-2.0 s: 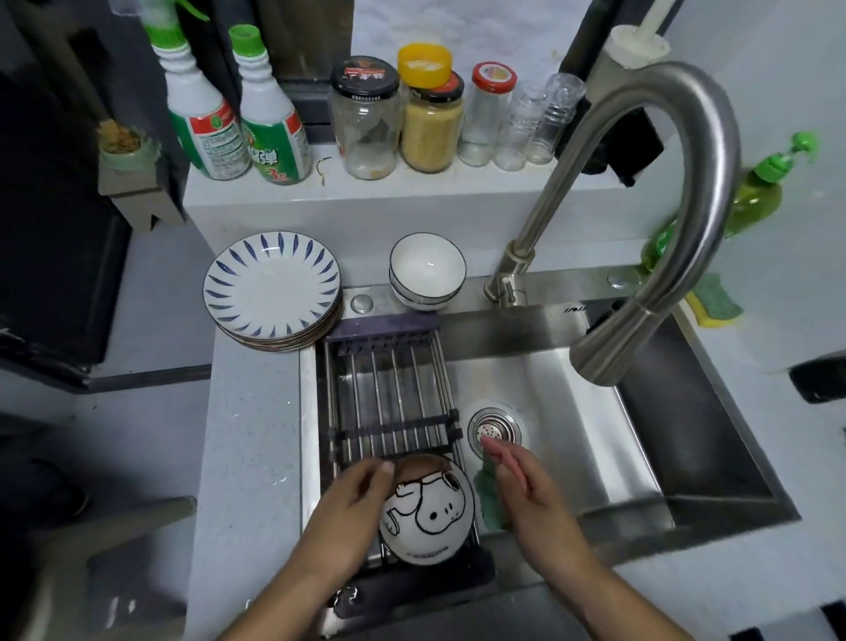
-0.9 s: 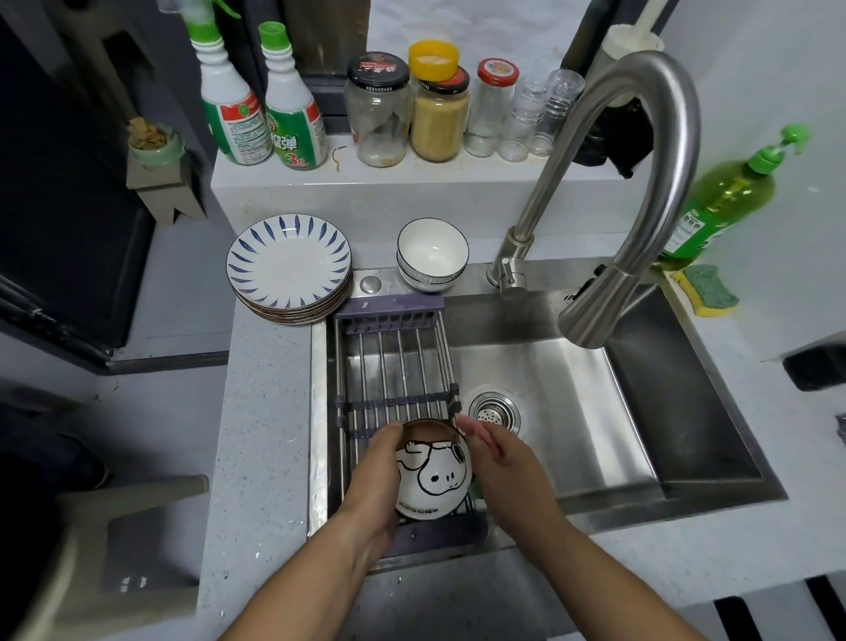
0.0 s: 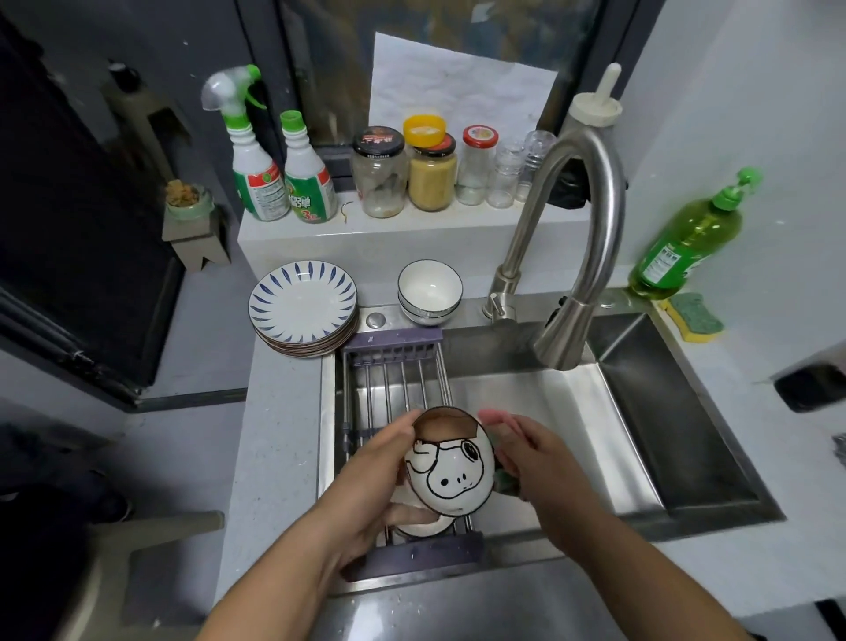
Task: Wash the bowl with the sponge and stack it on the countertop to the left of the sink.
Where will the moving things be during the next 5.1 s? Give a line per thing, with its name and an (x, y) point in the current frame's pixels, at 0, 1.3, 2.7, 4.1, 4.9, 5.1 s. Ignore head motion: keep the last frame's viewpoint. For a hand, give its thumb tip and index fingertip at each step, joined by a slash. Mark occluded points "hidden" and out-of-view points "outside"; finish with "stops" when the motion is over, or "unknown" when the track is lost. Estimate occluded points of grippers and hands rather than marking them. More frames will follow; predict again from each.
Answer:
Snoopy cartoon bowl: (448, 461) (702, 427) (773, 407) (781, 503) (728, 431) (700, 413)
pink and green sponge cloth: (502, 447) (744, 442) outside (816, 478) outside (824, 383)
left hand: (411, 425)/(432, 407) (713, 418)/(671, 410) outside/(733, 361) (806, 411)/(788, 446) (765, 392)/(691, 381) (708, 368)/(710, 349)
right hand: (490, 422)/(474, 419) (772, 452)/(684, 450) (835, 519)/(781, 470) (808, 571)/(753, 487) outside (833, 428)/(810, 354)

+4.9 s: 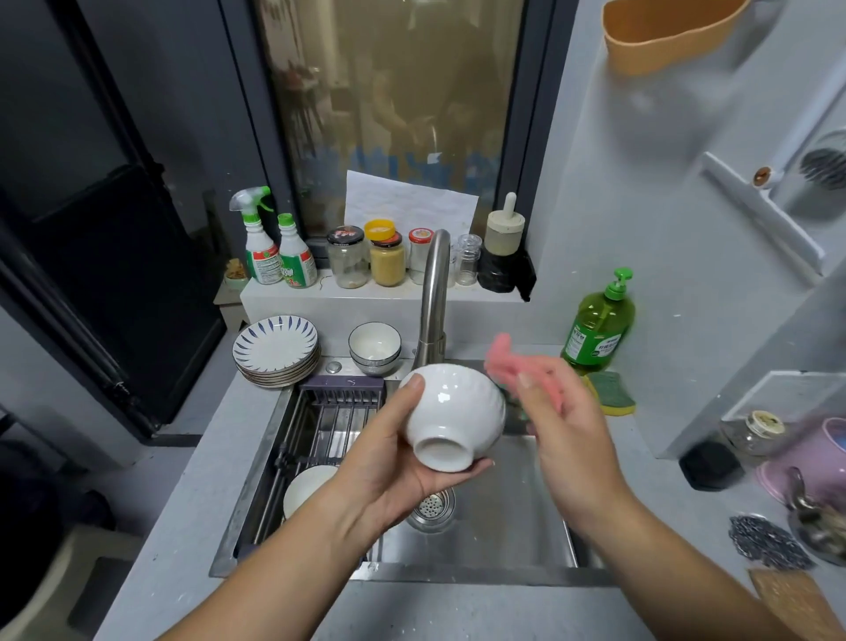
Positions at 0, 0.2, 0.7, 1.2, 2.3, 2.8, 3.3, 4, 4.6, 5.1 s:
Snoopy cartoon bowl: (452, 415) (442, 404) (452, 389) (452, 378) (455, 371) (449, 359) (476, 403) (450, 370) (476, 379) (439, 326)
pink and green sponge cloth: (521, 371) (472, 371) (489, 344) (496, 359) (499, 351) (498, 350) (458, 341) (496, 364) (501, 332) (490, 325)
left hand: (439, 375)/(459, 390) (434, 367)/(463, 366) (454, 360)/(455, 357) (424, 346)/(473, 356) (463, 381)/(459, 353) (461, 389)/(459, 367) (478, 391)/(475, 368) (459, 364)/(457, 364) (482, 364)/(473, 358) (446, 342)/(428, 329)
right hand: (510, 373)/(498, 364) (479, 402)/(461, 352) (494, 376)/(487, 324) (445, 403)/(494, 319) (498, 386)/(500, 334) (472, 365)/(495, 315) (473, 348)/(450, 329) (473, 398)/(494, 344) (511, 352)/(491, 318) (475, 330)/(481, 276)

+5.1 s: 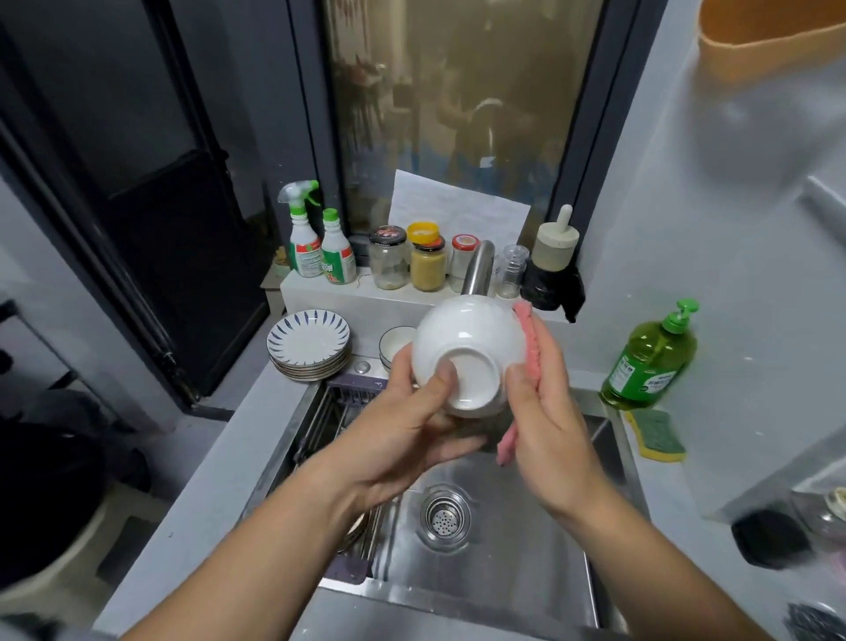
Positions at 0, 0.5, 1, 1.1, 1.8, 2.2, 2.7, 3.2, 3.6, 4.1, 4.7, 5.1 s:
Snoopy cartoon bowl: (469, 353) (345, 322) (366, 336) (377, 331) (406, 339) (399, 335) (405, 342) stops
white ribbed bowl with black rim: (354, 531) (354, 531) (354, 531) (354, 531) (354, 531) (354, 531) (354, 531) (354, 531) (347, 530) (350, 529) (353, 505) (414, 509)
pink and green sponge cloth: (527, 359) (377, 310) (387, 354) (394, 348) (424, 336) (432, 345) (419, 350) (394, 430) (378, 476) (369, 481) (371, 464) (454, 492)
left hand: (474, 375)/(458, 351) (303, 284)/(352, 307) (350, 350)/(361, 320) (359, 350)/(371, 312) (395, 359)/(403, 322) (390, 350)/(401, 320) (395, 362)/(401, 328) (347, 394)/(349, 382) (316, 472)/(327, 469) (317, 482)/(330, 469) (315, 457)/(330, 441) (381, 481)/(393, 456)
right hand: (509, 364)/(523, 302) (368, 312)/(364, 270) (399, 332)/(391, 319) (407, 328)/(398, 313) (423, 334)/(423, 317) (438, 345)/(434, 326) (423, 343)/(429, 332) (400, 428)/(393, 413) (375, 475)/(370, 461) (367, 477)/(358, 466) (368, 454)/(358, 445) (459, 474)/(446, 458)

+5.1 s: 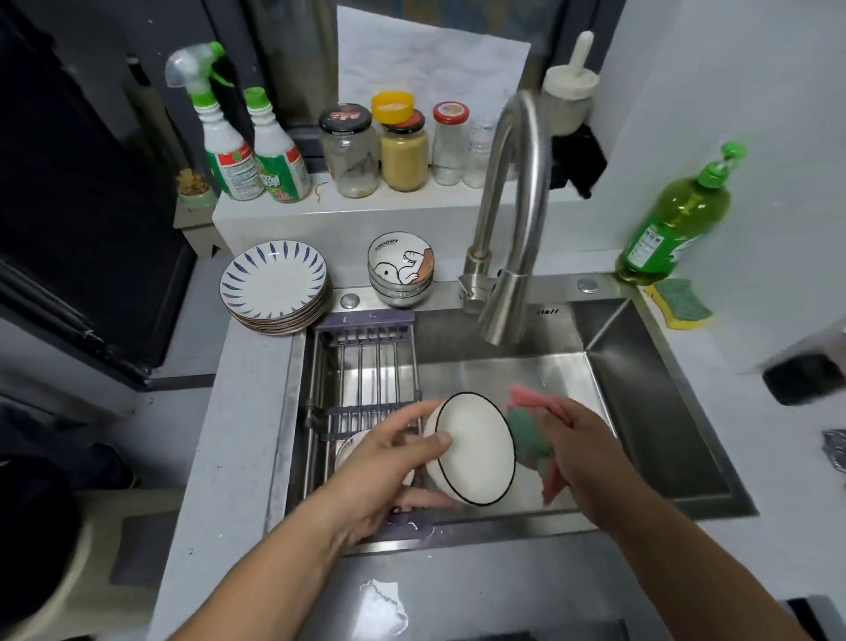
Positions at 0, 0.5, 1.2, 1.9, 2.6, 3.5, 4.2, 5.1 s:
white ribbed bowl with black rim: (471, 448) (567, 402) (620, 309) (625, 273) (593, 294) (594, 304) (586, 314) (585, 337)
pink and green sponge cloth: (533, 428) (691, 410) (731, 314) (774, 369) (794, 387) (731, 386) (720, 393) (709, 403)
left hand: (450, 441)/(451, 406) (665, 417)/(623, 356) (707, 310)/(681, 258) (694, 270)/(662, 222) (774, 282)/(639, 306) (701, 226)/(704, 304) (777, 328)/(660, 294) (669, 255)/(692, 346)
right hand: (532, 406)/(513, 392) (701, 378)/(678, 362) (715, 411)/(647, 335) (700, 400)/(722, 329) (819, 328)/(698, 320) (722, 385)/(717, 396) (722, 394)/(694, 400) (712, 425)/(679, 424)

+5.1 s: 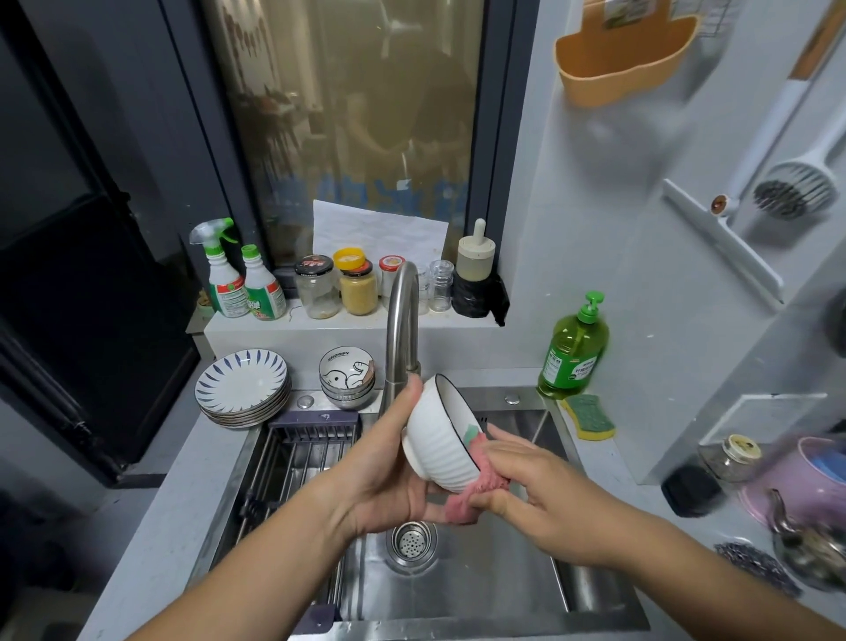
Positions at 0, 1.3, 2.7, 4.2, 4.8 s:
white ribbed bowl with black rim: (443, 432) (465, 440) (466, 439) (459, 415) (454, 396)
pink and green sponge cloth: (476, 476) (506, 388) (466, 378) (491, 373) (500, 380)
left hand: (431, 371)/(490, 438) (477, 457)/(457, 410) (478, 443)/(471, 404) (472, 411)/(466, 386) (464, 391)/(469, 384)
right hand: (467, 489)/(464, 493) (497, 393)/(481, 372) (468, 400)/(446, 368) (500, 399)/(484, 355) (492, 416)/(501, 360)

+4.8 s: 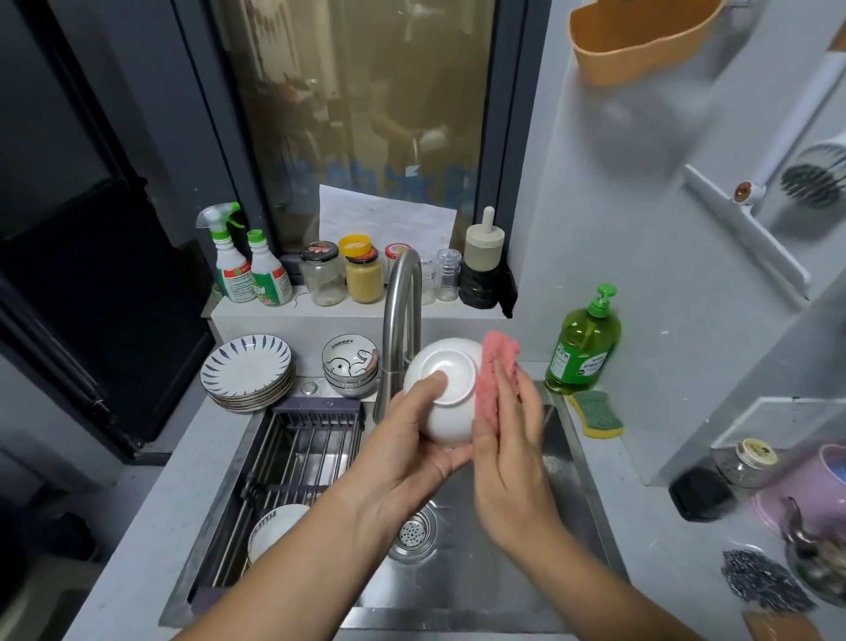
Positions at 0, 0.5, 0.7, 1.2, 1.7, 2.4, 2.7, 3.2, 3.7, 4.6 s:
white ribbed bowl with black rim: (447, 387) (420, 365) (357, 331) (254, 346) (325, 335) (340, 343) (342, 344) (348, 348) stops
yellow bowl with white inside: (276, 531) (276, 531) (276, 531) (276, 531) (276, 531) (276, 531) (276, 531) (276, 531) (276, 531) (298, 548)
pink and green sponge cloth: (494, 373) (449, 305) (360, 270) (280, 319) (354, 333) (375, 337) (372, 338) (370, 350) (334, 406) (319, 501)
left hand: (457, 382)/(466, 375) (413, 371)/(419, 352) (319, 308)/(365, 322) (244, 328)/(256, 330) (315, 355)/(325, 309) (336, 364)/(345, 324) (338, 369)/(342, 326) (341, 376)/(333, 323) (289, 408)/(282, 387) (268, 506)/(279, 516)
right hand: (485, 409)/(496, 352) (466, 310)/(434, 301) (374, 280)/(345, 257) (284, 311)/(268, 319) (359, 323)/(349, 316) (376, 341)/(372, 328) (375, 341)/(371, 328) (377, 354)/(369, 338) (349, 409)/(329, 391) (333, 498)/(313, 489)

